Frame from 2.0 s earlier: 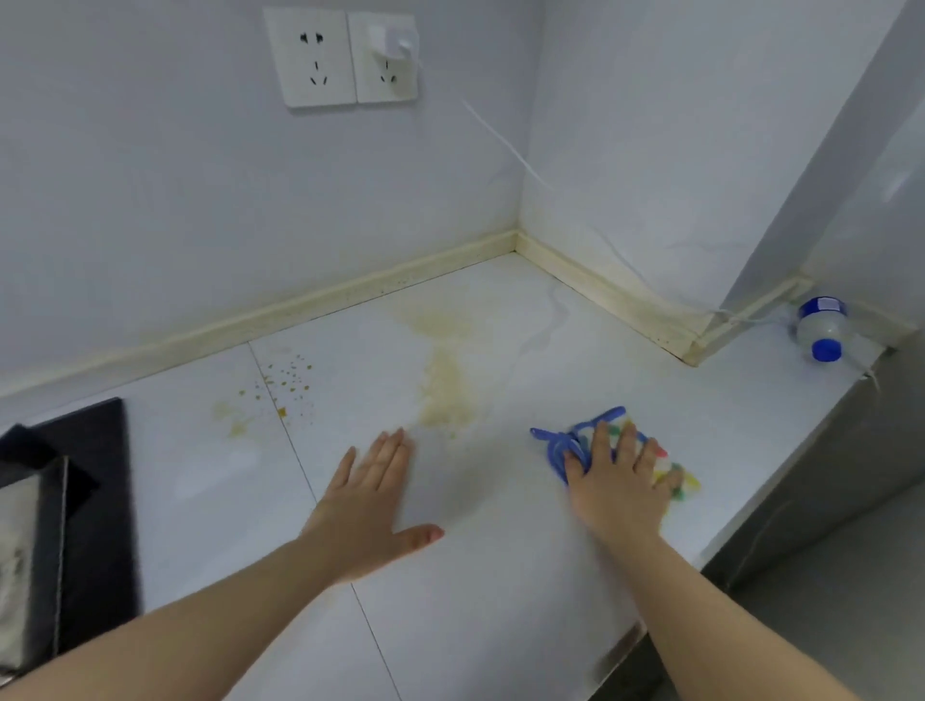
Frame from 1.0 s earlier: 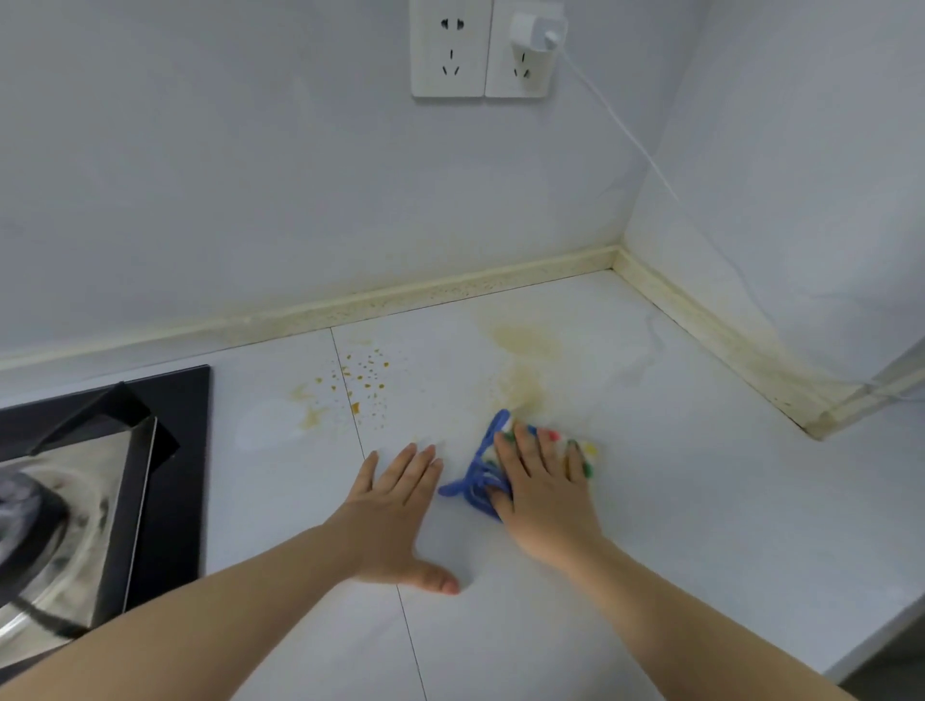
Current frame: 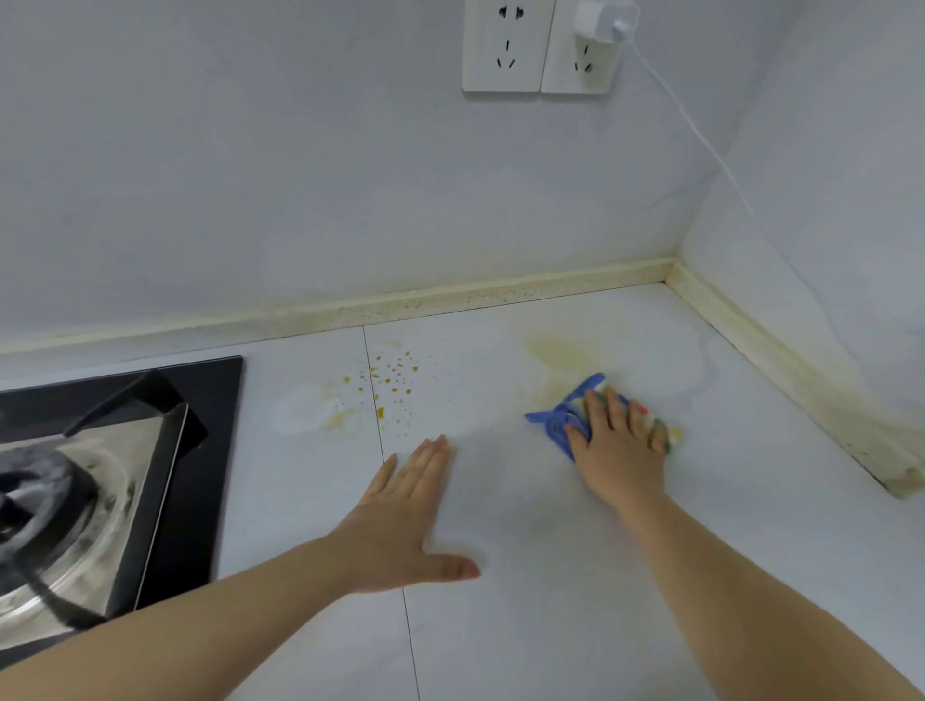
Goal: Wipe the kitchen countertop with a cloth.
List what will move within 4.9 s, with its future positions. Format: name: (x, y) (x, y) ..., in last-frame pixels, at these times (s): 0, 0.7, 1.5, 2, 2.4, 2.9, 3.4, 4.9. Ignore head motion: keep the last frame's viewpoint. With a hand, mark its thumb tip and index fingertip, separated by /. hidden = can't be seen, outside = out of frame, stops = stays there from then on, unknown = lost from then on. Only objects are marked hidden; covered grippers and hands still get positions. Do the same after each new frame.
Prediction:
polka-dot cloth with blue trim: (604, 422) (569, 414) (536, 405) (507, 368) (594, 341) (602, 322) (568, 320) (392, 401)
left hand: (480, 574)/(445, 431) (495, 474)/(478, 374) (494, 470)/(480, 370) (496, 470)/(479, 372) (496, 469)/(479, 366) (495, 469)/(479, 367) (494, 469)/(478, 369) (301, 516)/(271, 394)
right hand: (567, 418)/(588, 388) (540, 414)/(559, 381) (513, 407)/(519, 373) (487, 373)/(498, 338) (563, 338)/(583, 321) (576, 317)/(594, 303) (545, 318)/(561, 300) (355, 420)/(373, 389)

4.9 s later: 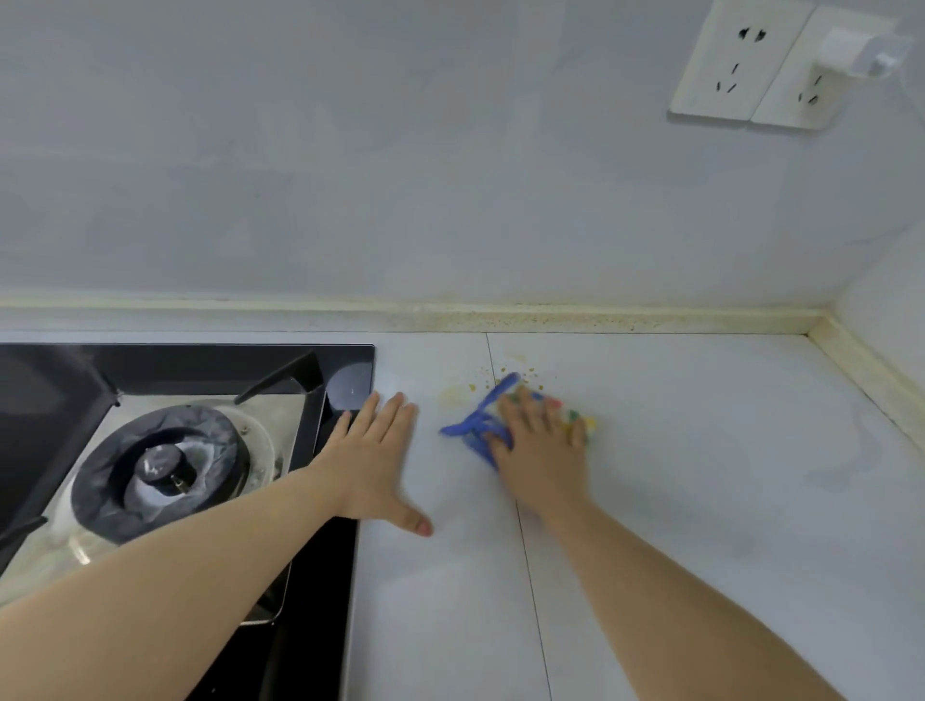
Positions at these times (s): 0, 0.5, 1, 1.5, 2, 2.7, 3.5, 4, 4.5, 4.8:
polka-dot cloth with blue trim: (520, 421) (511, 394) (533, 360) (545, 372) (521, 411) (474, 387) (540, 456) (516, 588) outside outside
left hand: (432, 525)/(408, 394) (432, 525)/(397, 396) (429, 522)/(396, 389) (430, 522)/(401, 391) (435, 535)/(400, 392) (436, 533)/(395, 387) (443, 530)/(406, 387) (431, 535)/(421, 432) outside/(380, 667) outside
right hand: (486, 435)/(497, 403) (485, 397)/(504, 364) (506, 361)/(522, 335) (518, 374)/(532, 345) (501, 415)/(508, 378) (451, 388)/(457, 356) (508, 467)/(516, 423) (473, 595)/(502, 559) outside outside

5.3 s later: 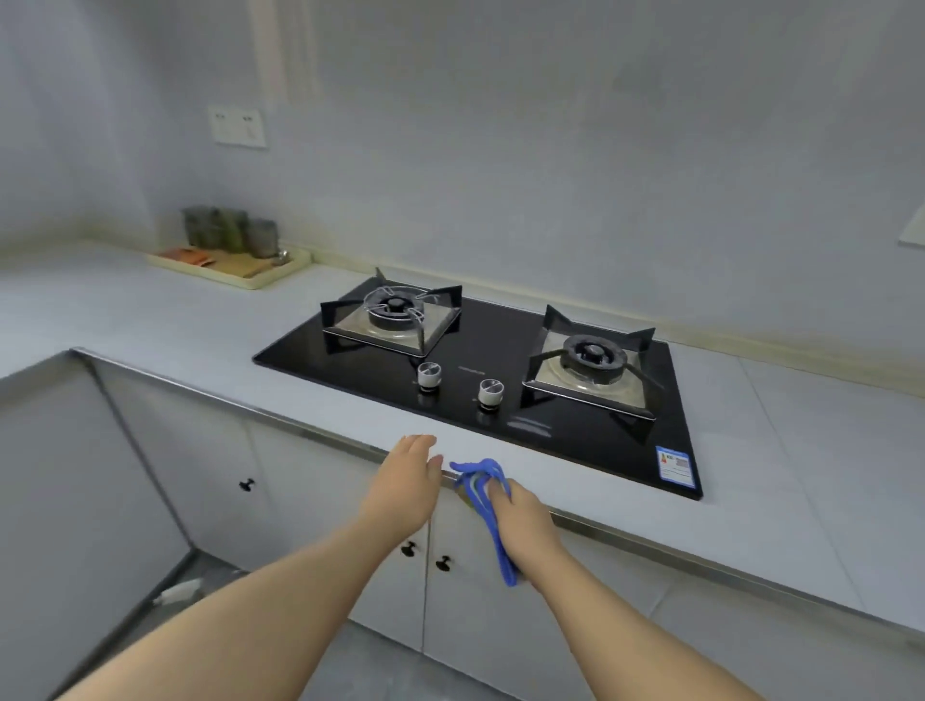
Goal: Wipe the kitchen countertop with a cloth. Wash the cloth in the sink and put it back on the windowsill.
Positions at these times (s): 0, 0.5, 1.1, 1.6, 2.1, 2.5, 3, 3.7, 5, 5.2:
polka-dot cloth with blue trim: (491, 513) (38, 514) outside outside outside outside outside outside outside outside
left hand: (435, 448)/(430, 427) outside outside outside outside outside outside outside outside outside
right hand: (491, 476)/(478, 500) (50, 469)/(2, 504) outside outside outside outside outside outside outside outside

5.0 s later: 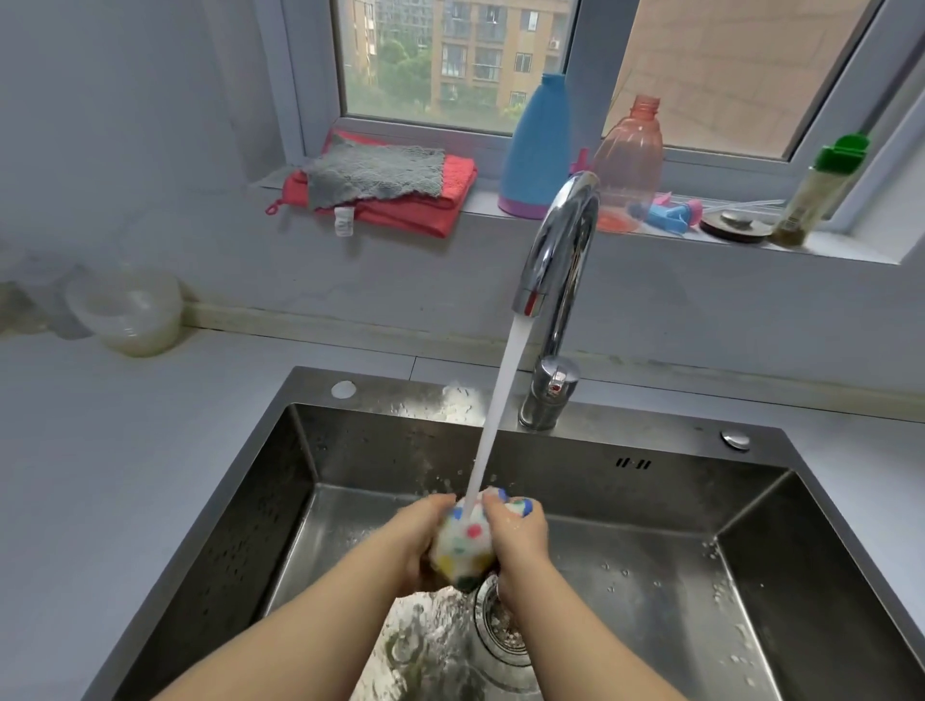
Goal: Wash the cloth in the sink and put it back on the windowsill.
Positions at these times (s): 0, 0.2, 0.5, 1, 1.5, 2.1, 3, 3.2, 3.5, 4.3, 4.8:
polka-dot cloth with blue trim: (467, 542) (460, 542) (463, 546) (474, 533) (482, 536) (470, 511) (478, 535) (480, 525) (453, 497) (462, 516) (410, 439)
left hand: (468, 499)/(479, 533) (456, 511)/(477, 527) (457, 486)/(458, 507) (466, 486)/(484, 527) (479, 524)/(485, 539) (478, 498)/(485, 511) (449, 522)/(459, 516) (454, 533)/(476, 493) (448, 521)/(453, 514) (437, 491)/(442, 488) (392, 446)/(392, 421)
right hand: (477, 498)/(493, 510) (461, 504)/(483, 497) (454, 487)/(465, 515) (502, 530)/(487, 506) (550, 409)/(563, 357) (477, 542)/(484, 446) (488, 538)/(479, 538) (475, 535)/(477, 534) (460, 525)/(453, 429) (475, 514)/(461, 514) (442, 407)/(434, 405)

